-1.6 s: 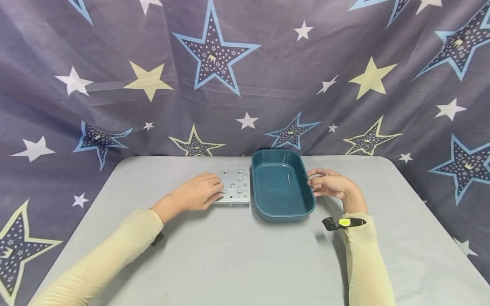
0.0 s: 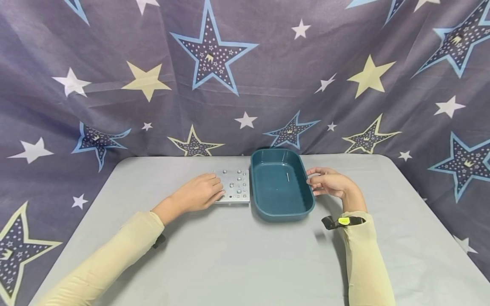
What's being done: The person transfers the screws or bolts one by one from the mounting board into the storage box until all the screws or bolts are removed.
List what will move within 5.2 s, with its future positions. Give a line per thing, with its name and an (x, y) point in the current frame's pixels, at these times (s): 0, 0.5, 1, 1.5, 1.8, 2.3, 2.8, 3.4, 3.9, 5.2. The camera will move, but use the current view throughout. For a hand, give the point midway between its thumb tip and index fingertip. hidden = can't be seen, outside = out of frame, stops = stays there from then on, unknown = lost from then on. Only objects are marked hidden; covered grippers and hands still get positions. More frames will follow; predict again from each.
small silver screw: hidden hidden hidden hidden hidden hidden hidden hidden (277, 168) (278, 179)
left hand: (216, 193) (214, 192) (214, 192) (218, 189) (221, 185) (237, 183) (250, 179) (265, 170) (271, 164) (271, 171)

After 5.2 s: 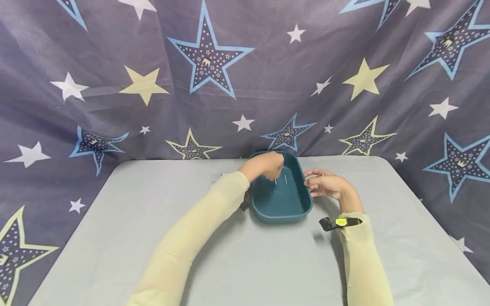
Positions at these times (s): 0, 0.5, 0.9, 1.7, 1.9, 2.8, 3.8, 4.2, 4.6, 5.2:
left hand: (269, 173) (272, 171) (271, 173) (273, 177) (273, 176) (274, 174) (262, 154) (235, 164) (218, 180) (206, 192)

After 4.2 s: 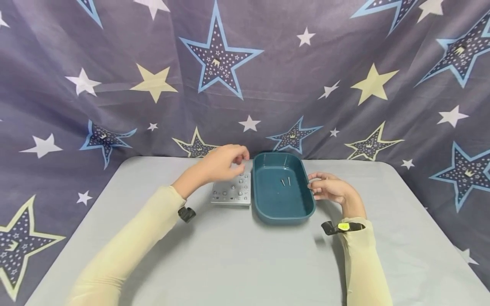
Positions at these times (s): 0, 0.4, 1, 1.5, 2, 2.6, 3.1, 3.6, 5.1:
left hand: (240, 164) (222, 179) (211, 191) (209, 193) stops

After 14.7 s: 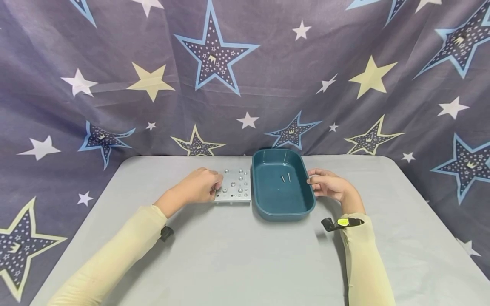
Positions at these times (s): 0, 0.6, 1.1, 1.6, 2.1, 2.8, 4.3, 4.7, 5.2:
small silver screw: hidden (214, 190) (214, 191) (214, 190) (214, 190) (215, 189) (254, 168) (270, 162) (280, 161)
left hand: (208, 190) (210, 191) (209, 189) (211, 188) (211, 188) (209, 182) (253, 164) (267, 157) (273, 155)

